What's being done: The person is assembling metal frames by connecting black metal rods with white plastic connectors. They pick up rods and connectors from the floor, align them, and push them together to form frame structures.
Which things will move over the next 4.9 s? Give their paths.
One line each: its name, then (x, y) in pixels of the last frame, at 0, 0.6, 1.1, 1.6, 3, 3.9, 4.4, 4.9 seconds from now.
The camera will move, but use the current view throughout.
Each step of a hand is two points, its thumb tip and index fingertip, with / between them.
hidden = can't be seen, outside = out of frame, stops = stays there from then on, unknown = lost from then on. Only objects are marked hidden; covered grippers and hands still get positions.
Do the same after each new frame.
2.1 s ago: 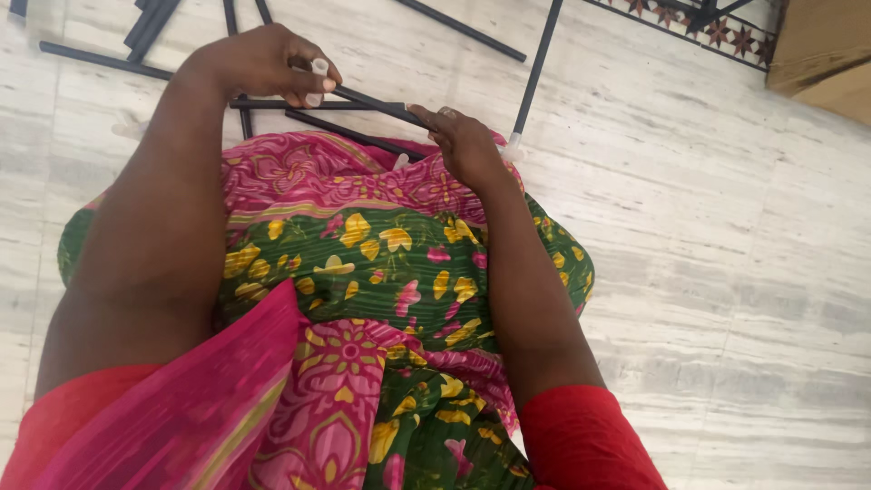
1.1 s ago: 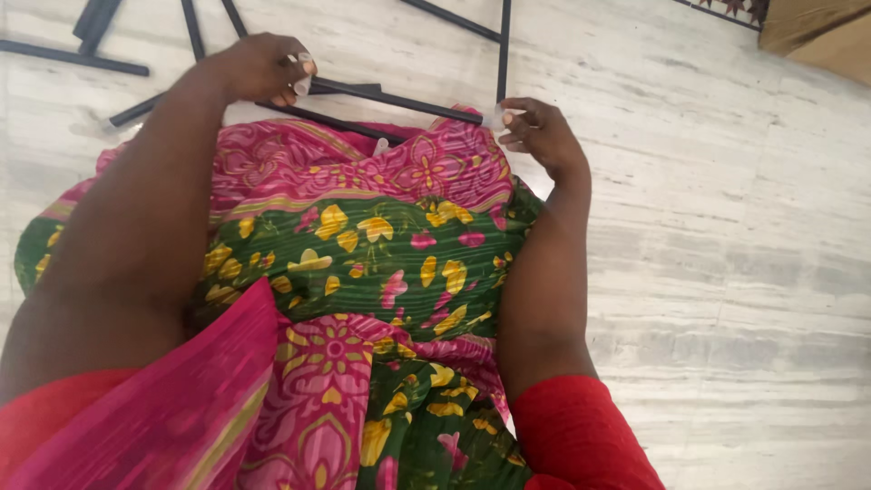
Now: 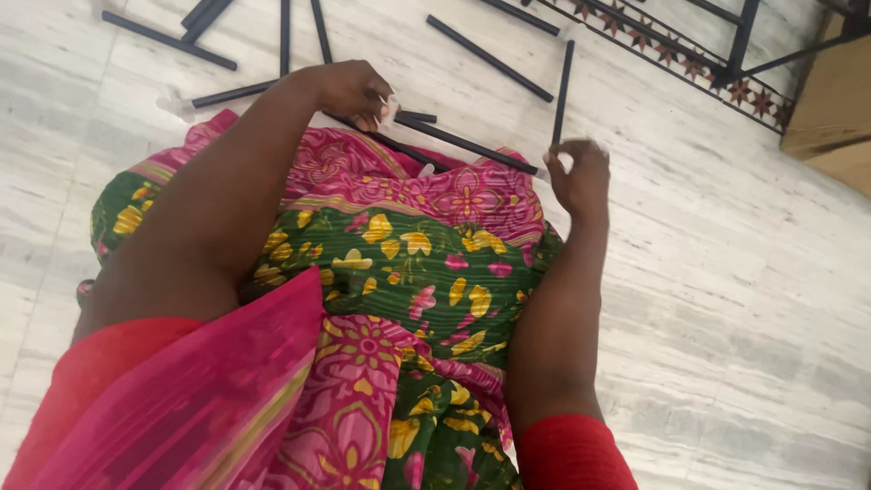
U-shaped frame of black rods and white connectors: (563, 93) (576, 76) (579, 60) (603, 56) (613, 44) stops
white plastic connector: (426, 170) (426, 170) (426, 170) (426, 170) hidden (447, 126) (547, 92) (512, 107)
left hand: (382, 111)/(386, 113) (387, 110)/(396, 92) (414, 28)/outside (407, 72)/(408, 63) (281, 79)/(274, 63) (356, 102)/(364, 72) (439, 108)/(451, 92) (449, 104)/(450, 101)
right hand: (545, 157)/(553, 149) (467, 169)/(454, 156) (510, 176)/(498, 170) (547, 182)/(542, 172) (425, 167)/(417, 147) (455, 137)/(451, 119) (556, 102)/(548, 100) (518, 112)/(519, 102)

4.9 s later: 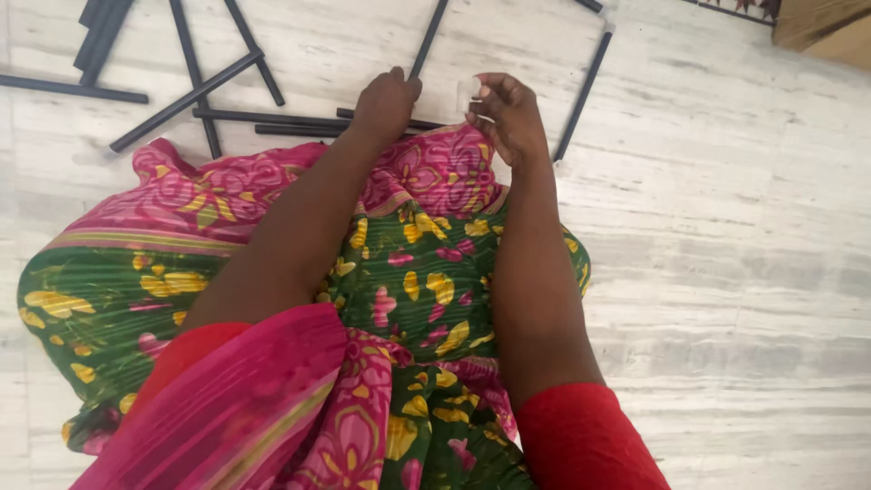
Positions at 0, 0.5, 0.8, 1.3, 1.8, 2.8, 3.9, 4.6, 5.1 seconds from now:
U-shaped frame of black rods and white connectors: (588, 4) (588, 4) (588, 4) (588, 4) (588, 4) (588, 4) (588, 4) (585, 30) (561, 36)
white plastic connector: (468, 93) (435, 118) (431, 111) (441, 106) (453, 110) (447, 112) (445, 111) (411, 95) (405, 101)
left hand: (408, 97)/(409, 94) (419, 90)/(439, 86) (423, 111)/(442, 86) (431, 91)/(446, 87) (436, 93)/(445, 71) (444, 93)/(440, 92) (433, 117)/(443, 89) (413, 116)/(398, 83) (405, 103)/(402, 91)
right hand: (479, 93)/(477, 82) (443, 117)/(451, 107) (443, 116)/(451, 107) (445, 113)/(462, 115) (439, 118)/(457, 99) (436, 121)/(451, 113) (445, 108)/(454, 111) (426, 95)/(429, 97) (426, 100)/(426, 99)

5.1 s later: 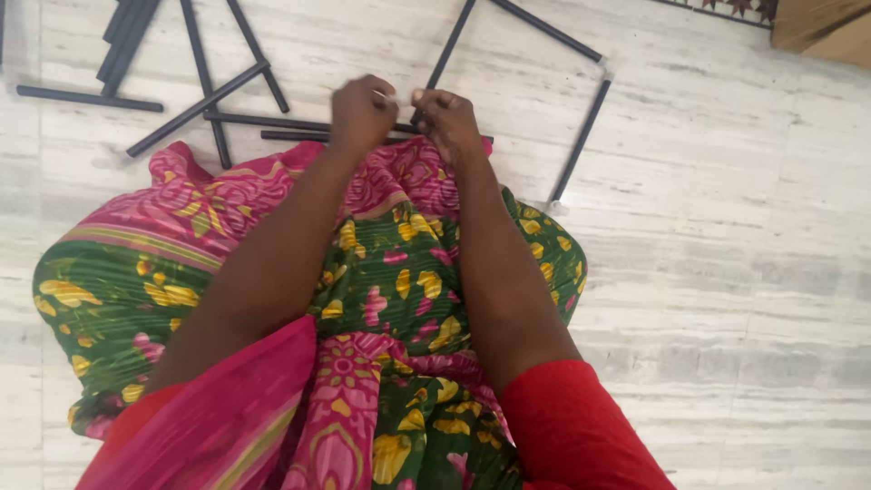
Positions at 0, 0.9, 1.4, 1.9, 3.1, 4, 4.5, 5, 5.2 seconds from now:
U-shaped frame of black rods and white connectors: (547, 30) (546, 39) (558, 50) (560, 53) (573, 52) (703, 58) (563, 223) stops
white plastic connector: (393, 99) (393, 107) (388, 104) (391, 107) (420, 101) (397, 34) (378, 115) (369, 106) (353, 92)
left hand: (394, 101)/(390, 89) (388, 115)/(378, 111) (386, 113)/(374, 108) (392, 117)/(378, 113) (433, 105)/(423, 101) (419, 43)/(413, 47) (387, 132)/(385, 129) (366, 122)/(394, 90) (346, 115)/(348, 65)
right hand: (416, 97)/(416, 96) (411, 94)/(420, 82) (410, 92)/(415, 80) (410, 95)/(412, 89) (566, 143)/(573, 153) (678, 214)/(671, 204) (517, 272)/(516, 241) (421, 127)/(410, 106) (409, 129)/(403, 109)

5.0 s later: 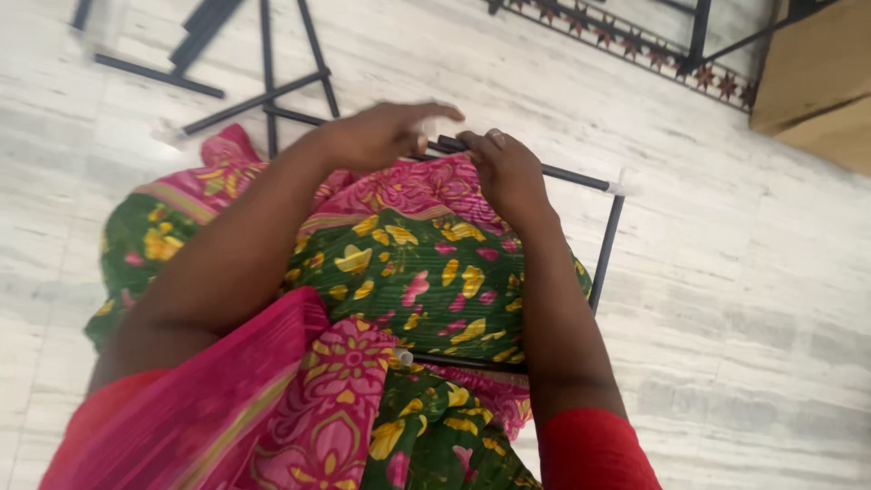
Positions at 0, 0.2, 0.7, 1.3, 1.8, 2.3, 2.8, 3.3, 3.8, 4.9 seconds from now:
U-shaped frame of black rods and white connectors: (606, 252) (603, 253) (610, 254) (611, 260) (612, 263) (613, 266) (613, 264) (610, 266) stops
white plastic connector: (429, 129) (419, 115) (422, 129) (421, 140) (428, 139) (437, 148) (433, 152) (457, 143) (452, 144) (489, 133)
left hand: (424, 143)/(454, 118) (409, 134)/(419, 92) (414, 146)/(419, 117) (409, 142)/(428, 125) (420, 148)/(440, 136) (435, 148)/(439, 134) (430, 154)/(424, 153) (446, 177)/(471, 115) (447, 165)/(466, 117) (433, 309)/(450, 276)
right hand: (471, 154)/(465, 135) (462, 154)/(460, 136) (464, 157)/(463, 137) (463, 159)/(465, 138) (466, 158)/(467, 139) (464, 156)/(471, 143) (458, 162)/(461, 147) (479, 152)/(480, 139) (474, 153)/(476, 142) (509, 146)/(510, 136)

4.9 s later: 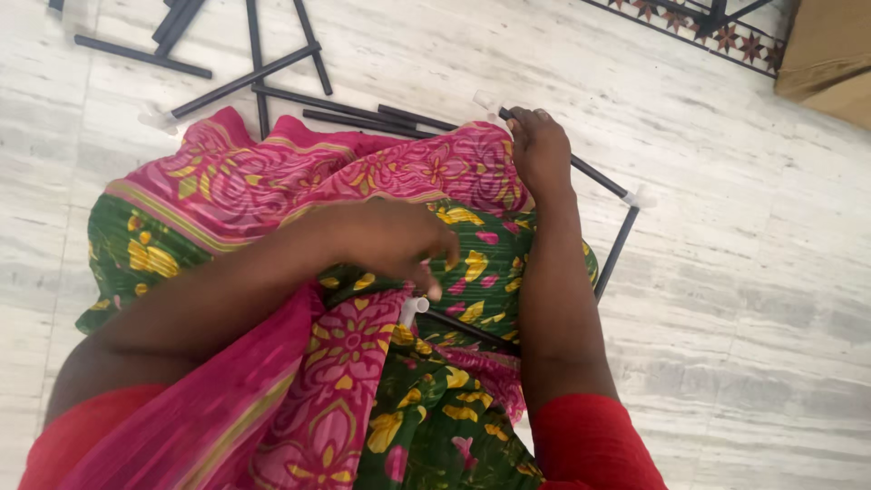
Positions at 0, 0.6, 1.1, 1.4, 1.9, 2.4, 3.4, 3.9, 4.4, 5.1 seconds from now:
U-shaped frame of black rods and white connectors: (615, 255) (649, 257) (712, 220) (677, 224) (693, 214) (633, 210) (584, 159) (543, 104) outside outside
white plastic connector: (491, 109) (514, 100) (573, 38) (549, 54) (568, 34) (470, 85) (354, 113) (293, 106) (274, 39) (281, 46)
left hand: (431, 298)/(450, 262) (425, 356)/(457, 324) (448, 322)/(477, 288) (440, 275)/(459, 262) (416, 133)/(426, 130) (439, 96)/(452, 46) (344, 122)/(337, 116) (290, 117)/(287, 122) (283, 52)/(279, 59) (286, 60)/(271, 28)
right hand: (512, 123)/(514, 112) (535, 112)/(536, 100) (597, 54)/(602, 45) (573, 72)/(573, 65) (587, 51)/(590, 51) (496, 98)/(491, 85) (523, 311)/(512, 294) (525, 271)/(502, 258) (546, 41)/(521, 20) (440, 45)/(461, 7)

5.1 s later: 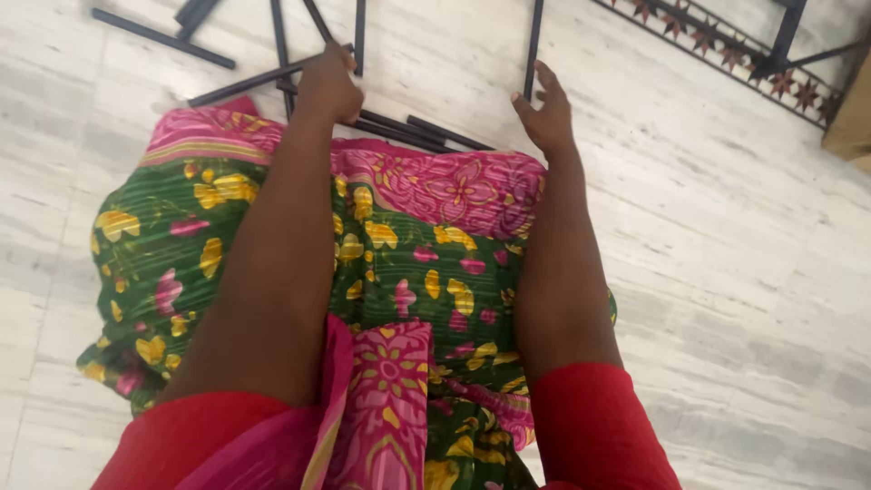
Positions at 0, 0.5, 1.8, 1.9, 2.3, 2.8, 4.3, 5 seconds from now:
U-shaped frame of black rods and white connectors: (533, 41) (526, 43) (523, 47) (523, 47) (523, 47) (524, 46) (522, 53) (517, 50)
white plastic connector: (357, 82) (341, 48) (341, 63) (341, 63) (341, 63) (337, 57) (327, 59) (325, 78)
black metal rod: (457, 137) (457, 137) (515, 129) (560, 134) (551, 173) (543, 168) (542, 167) (522, 146)
left hand: (355, 92)/(345, 59) (341, 64)/(335, 39) (326, 117)/(324, 105) (356, 123)/(353, 105) (498, 82)/(522, 65) (514, 83)/(521, 84) (518, 65)/(510, 62) (511, 59)/(510, 59)
right hand: (513, 95)/(539, 60) (536, 118)/(546, 69) (533, 143)/(528, 126) (565, 150)/(569, 137) (561, 186)/(574, 178) (555, 184)/(569, 175) (557, 177)/(567, 174) (536, 178)/(543, 168)

